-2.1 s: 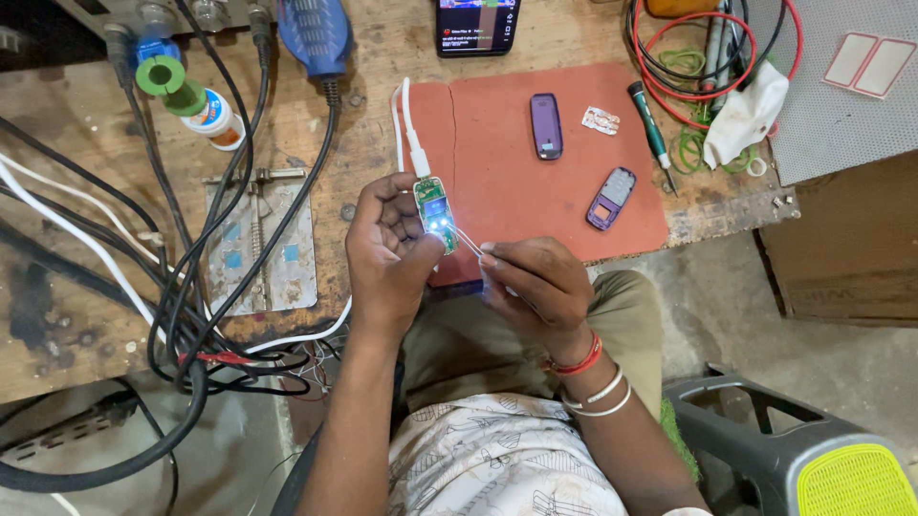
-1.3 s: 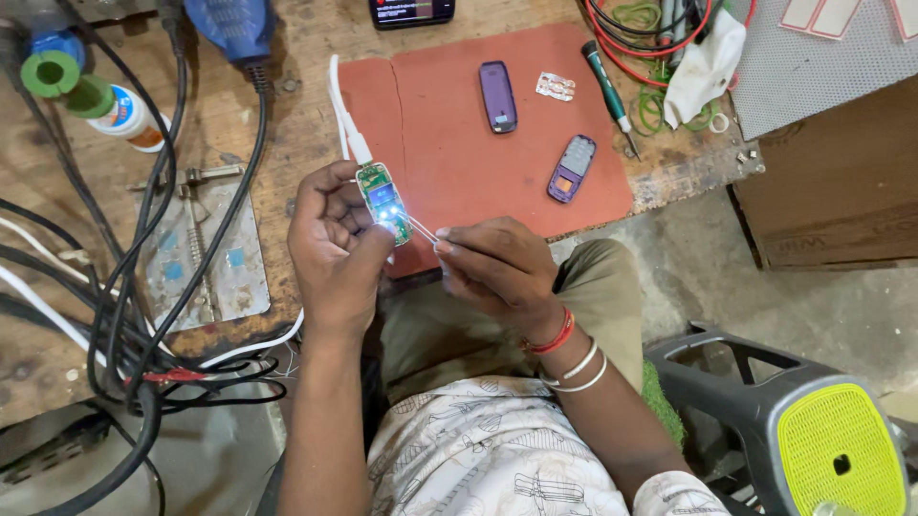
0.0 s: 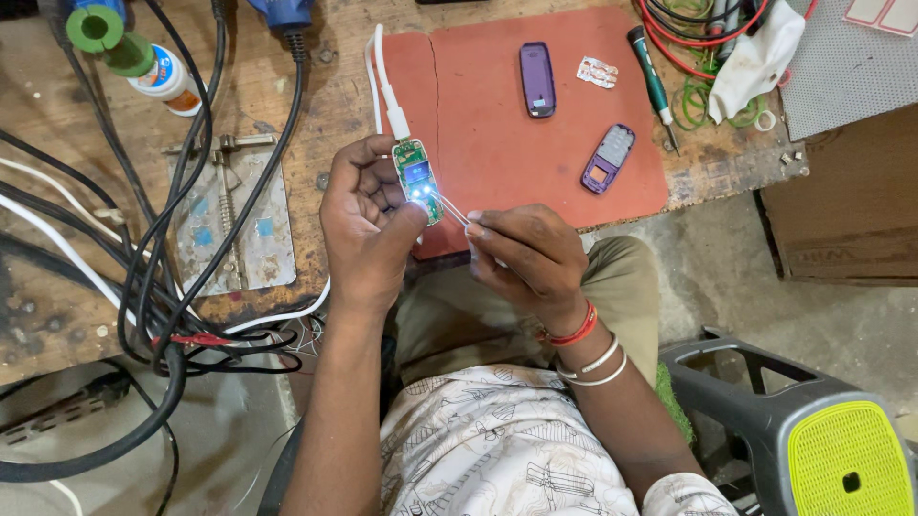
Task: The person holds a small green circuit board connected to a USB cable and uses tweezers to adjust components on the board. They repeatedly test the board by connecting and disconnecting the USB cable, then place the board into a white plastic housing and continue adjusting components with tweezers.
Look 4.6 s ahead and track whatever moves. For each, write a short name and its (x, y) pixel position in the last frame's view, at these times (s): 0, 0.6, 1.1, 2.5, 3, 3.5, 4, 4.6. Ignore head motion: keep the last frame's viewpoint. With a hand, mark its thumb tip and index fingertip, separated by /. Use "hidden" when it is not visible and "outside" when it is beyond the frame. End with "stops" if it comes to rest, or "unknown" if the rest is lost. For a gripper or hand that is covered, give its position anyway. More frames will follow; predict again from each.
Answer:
metal tweezers: (466, 224) (467, 225) (467, 225) (467, 223) (469, 222) (469, 225) (510, 211) (493, 180)
right hand: (474, 232)/(477, 227) (475, 232)/(475, 227) (475, 231)/(476, 228) (477, 230)/(475, 227) (481, 230)/(480, 225) (475, 236)/(477, 231) (483, 214)/(490, 192) (439, 198)/(468, 176)

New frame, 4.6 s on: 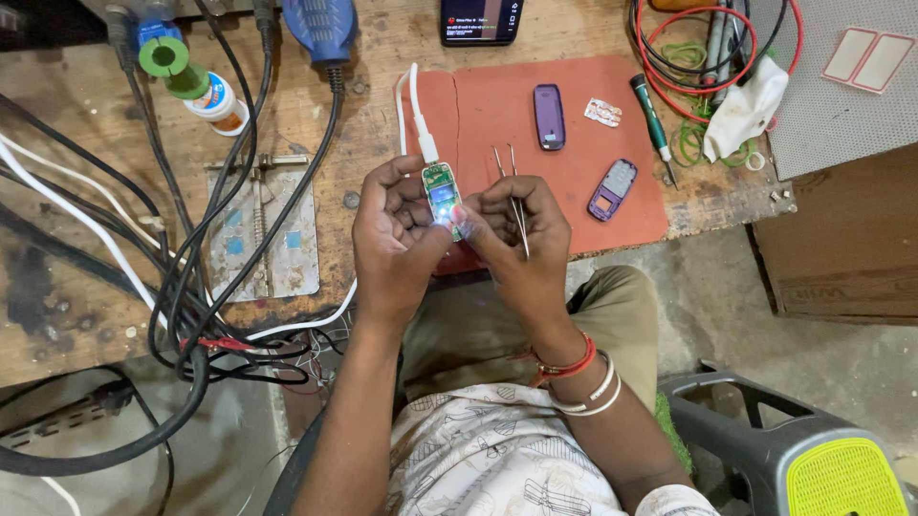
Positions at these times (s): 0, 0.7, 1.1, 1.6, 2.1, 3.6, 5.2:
small green circuit board: (445, 201) (416, 181) (395, 188) (402, 192) (409, 184) (421, 181) (442, 190)
white plastic housing: (456, 195) (430, 182) (403, 182) (409, 188) (415, 182) (431, 181) (455, 189)
metal tweezers: (515, 202) (477, 197) (452, 220) (462, 215) (472, 218) (525, 205) (515, 176)
white USB cable: (417, 112) (384, 105) (384, 102) (415, 95) (416, 92) (433, 101) (454, 105)
left hand: (450, 219)/(419, 162) (421, 199)/(415, 190) (407, 203)/(399, 193) (395, 203)/(401, 195) (410, 206)/(407, 196) (425, 210)/(413, 197) (456, 208)/(437, 198)
right hand: (465, 216)/(492, 198) (432, 202)/(461, 190) (421, 237)/(440, 222) (410, 248)/(448, 214) (430, 222)/(462, 208) (487, 234)/(510, 202) unknown

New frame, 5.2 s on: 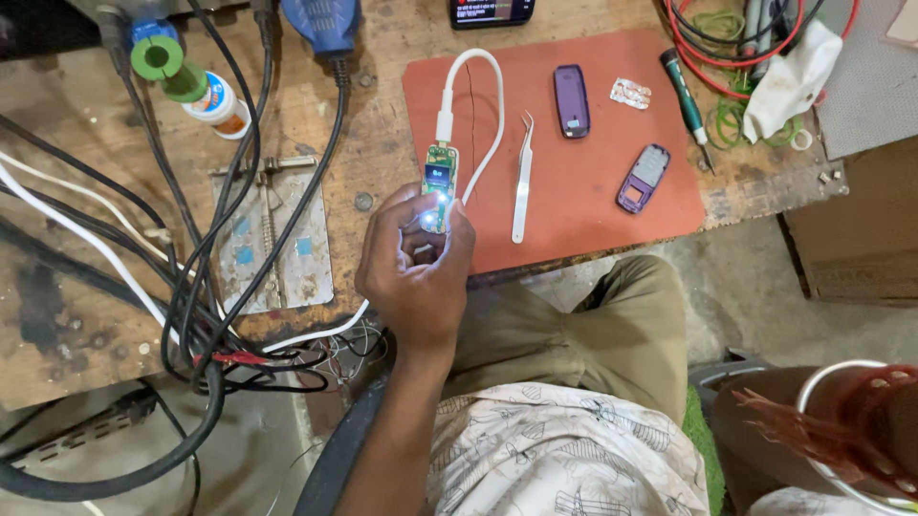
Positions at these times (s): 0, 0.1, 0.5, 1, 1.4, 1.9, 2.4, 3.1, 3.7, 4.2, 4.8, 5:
white plastic housing: (453, 186) (455, 184) (453, 185) (448, 191) (448, 188) (435, 177) (432, 194) stops
white USB cable: (449, 93) (451, 88) (448, 88) (441, 98) (438, 96) (453, 81) (422, 98) stops
left hand: (456, 206)/(434, 197) (457, 205)/(436, 195) (455, 203)/(433, 194) (454, 211)/(430, 202) (456, 207)/(430, 198) (449, 224)/(439, 191) (450, 218)/(437, 179) stops

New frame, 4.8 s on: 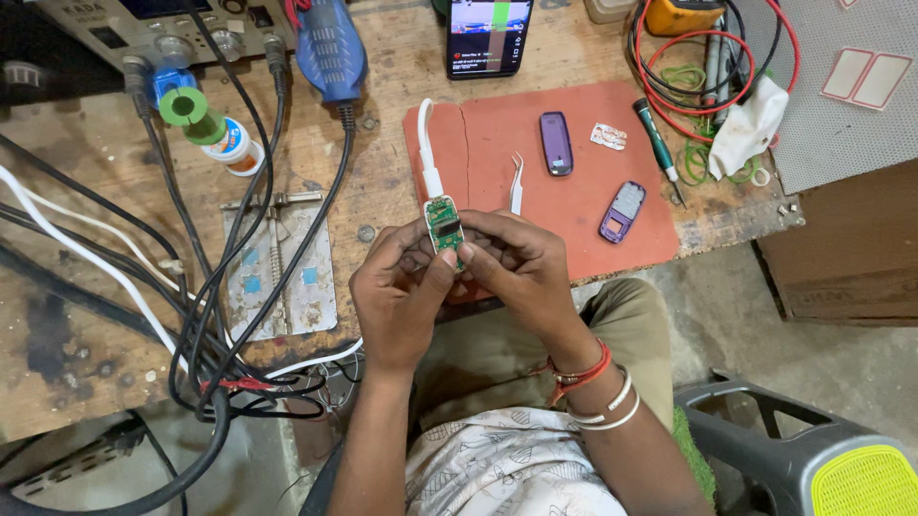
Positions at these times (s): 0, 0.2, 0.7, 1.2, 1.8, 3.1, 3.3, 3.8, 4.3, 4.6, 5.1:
left hand: (451, 252)/(442, 219) (451, 252)/(442, 219) (451, 252)/(442, 220) (451, 251)/(442, 219) (450, 253)/(441, 218) (451, 252)/(426, 196) stops
right hand: (468, 248)/(458, 217) (469, 249)/(460, 217) (468, 250)/(460, 218) (468, 249)/(459, 217) (469, 250)/(458, 218) (468, 252)/(465, 197) (467, 253)/(464, 197) (468, 253)/(464, 198) (468, 252)/(462, 202) stops

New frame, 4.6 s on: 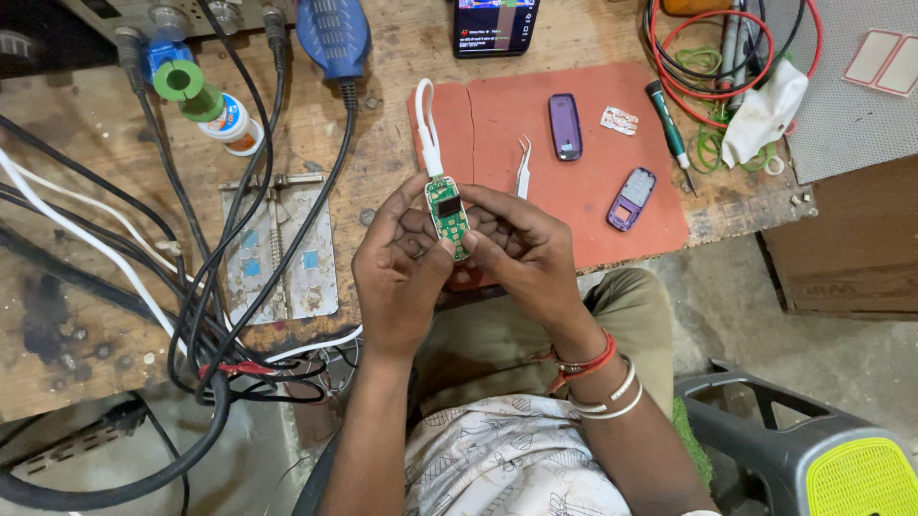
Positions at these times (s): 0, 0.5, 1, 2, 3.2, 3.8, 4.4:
small green circuit board: (449, 218) (449, 217) (449, 216) (450, 218) (394, 217) (315, 258) (371, 277)
white plastic housing: (435, 219) (433, 218) (433, 218) (436, 220) (409, 216) (310, 241) (370, 264)
white USB cable: (423, 128) (422, 125) (422, 126) (433, 132) (393, 116) (438, 218) (465, 304)
left hand: (451, 239)/(424, 176) (448, 239)/(423, 175) (447, 239)/(422, 177) (448, 234)/(430, 181) (390, 233)/(363, 181) (291, 261)/(276, 214) (354, 265)/(347, 241)
right hand: (472, 239)/(468, 190) (471, 235)/(466, 188) (470, 236)/(466, 188) (467, 237)/(473, 180) (478, 233)/(470, 196) (504, 245)/(523, 223) (426, 311)/(428, 285)

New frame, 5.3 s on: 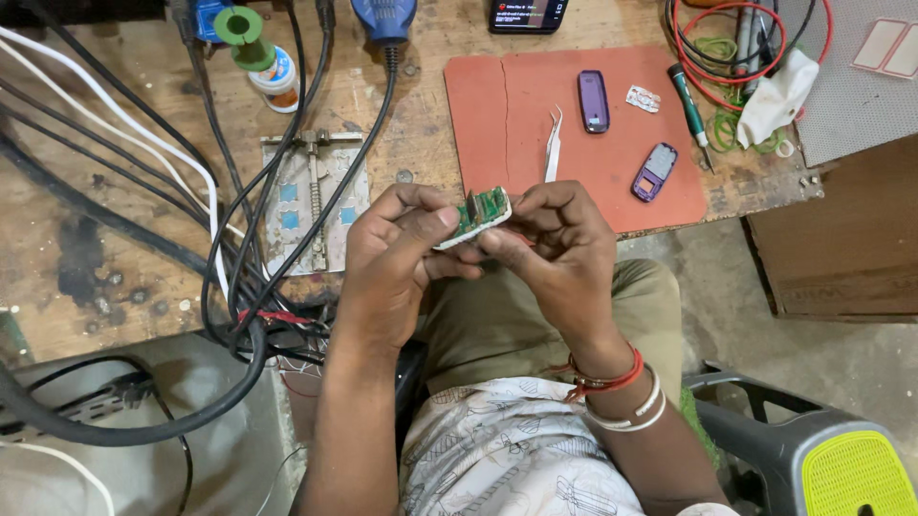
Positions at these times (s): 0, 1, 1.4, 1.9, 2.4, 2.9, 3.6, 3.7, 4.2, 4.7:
small green circuit board: (472, 218) (482, 194) (494, 198) (496, 191) (482, 172) (511, 192) (502, 209) (502, 209) (515, 217) (523, 220)
white plastic housing: (476, 229) (490, 196) (504, 196) (504, 195) (480, 184) (512, 197) (537, 197) (538, 196) (571, 184) (590, 186)
orange phone battery: hidden (495, 202) (509, 205) (535, 198) (571, 169) (587, 156) stops
left hand: (445, 213)/(444, 204) (466, 209)/(484, 214) (485, 211)/(491, 209) (490, 205)/(496, 207) (451, 194)/(477, 198) (488, 214)/(501, 217) (479, 205)/(503, 222) (478, 203)/(503, 222) (480, 203)/(511, 222) (489, 209)/(517, 224)
right hand: (495, 237)/(520, 205) (476, 259)/(524, 179) (501, 230)/(549, 165) (534, 218)/(557, 170) (582, 169)/(594, 143) (488, 250)/(577, 129) (518, 241)/(562, 152) (519, 241)/(562, 157) (572, 200)/(563, 168) (602, 206)/(577, 174)

